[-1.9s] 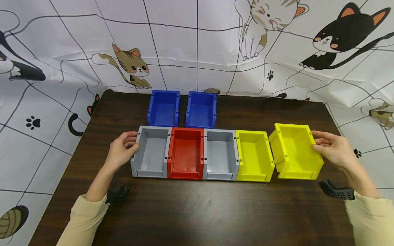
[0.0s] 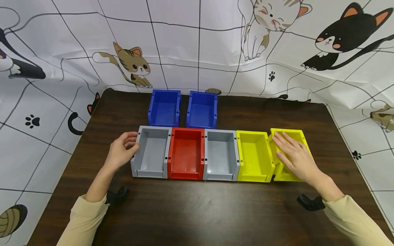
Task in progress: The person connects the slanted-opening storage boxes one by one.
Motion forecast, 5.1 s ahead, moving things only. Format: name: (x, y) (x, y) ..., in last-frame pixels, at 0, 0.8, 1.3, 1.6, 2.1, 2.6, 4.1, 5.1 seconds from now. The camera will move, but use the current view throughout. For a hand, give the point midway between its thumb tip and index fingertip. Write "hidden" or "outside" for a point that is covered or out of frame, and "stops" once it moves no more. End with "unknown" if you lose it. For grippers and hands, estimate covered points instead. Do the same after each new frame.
yellow storage box: (289, 155) (285, 157) (282, 156) stops
blue storage box: (203, 111) (203, 111) (203, 111) (203, 111) (203, 111) (203, 111) (231, 108) (294, 120)
gray storage box: (152, 152) (152, 152) (150, 152) (147, 152) (143, 153) stops
red storage box: (187, 153) (187, 153) (187, 153) (181, 153) stops
gray storage box: (221, 155) (221, 155) (221, 155) (216, 154) stops
yellow storage box: (255, 156) (255, 156) (255, 156) (249, 155) stops
left hand: (137, 139) (137, 140) (135, 139) (132, 139) (128, 139) stops
right hand: (270, 144) (266, 144) (252, 115) (238, 105) (220, 101) (214, 103) (242, 100) (306, 112)

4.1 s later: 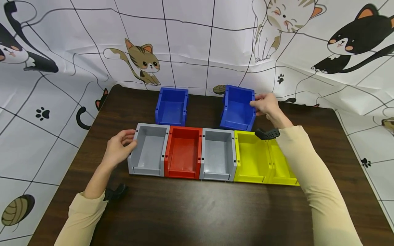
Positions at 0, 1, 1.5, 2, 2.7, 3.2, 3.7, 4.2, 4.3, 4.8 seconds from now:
blue storage box: (238, 109) (303, 122) hidden hidden (330, 157) (329, 155) (328, 155) stops
right hand: (250, 101) (315, 115) unknown

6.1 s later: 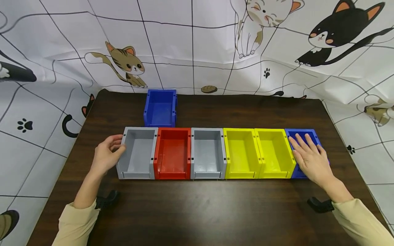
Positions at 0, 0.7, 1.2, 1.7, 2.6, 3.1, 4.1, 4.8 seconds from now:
yellow storage box: (274, 153) (264, 150) (249, 153) stops
blue storage box: (306, 153) (297, 151) (283, 153) stops
blue storage box: (161, 109) (161, 109) (161, 109) (161, 109) (161, 109) (160, 108) (164, 107) (183, 96)
gray storage box: (137, 153) (124, 154) (118, 156) (117, 155) (114, 154) stops
red storage box: (173, 153) (160, 153) (147, 153) stops
gray storage box: (208, 153) (196, 152) (182, 153) stops
yellow storage box: (241, 153) (231, 151) (215, 153) stops
left hand: (122, 141) (109, 142) (103, 143) (101, 143) (98, 141) stops
right hand: (287, 144) (272, 125) (238, 110) (208, 102) (176, 97) (172, 100) (174, 98) (195, 86)

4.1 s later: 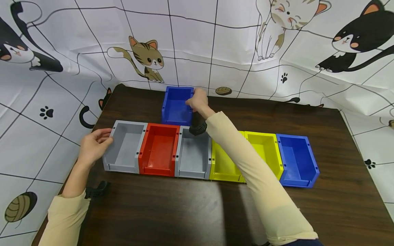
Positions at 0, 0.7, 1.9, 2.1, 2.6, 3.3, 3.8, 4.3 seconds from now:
blue storage box: (178, 106) (199, 96) (281, 105) (293, 111) (320, 126) (341, 149) (345, 156) (343, 155)
right hand: (188, 98) (210, 86) (296, 96) (309, 100) (333, 116) (356, 138) (357, 143) (355, 142)

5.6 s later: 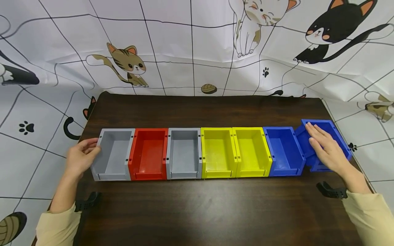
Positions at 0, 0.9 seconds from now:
right hand: (304, 132) (297, 137)

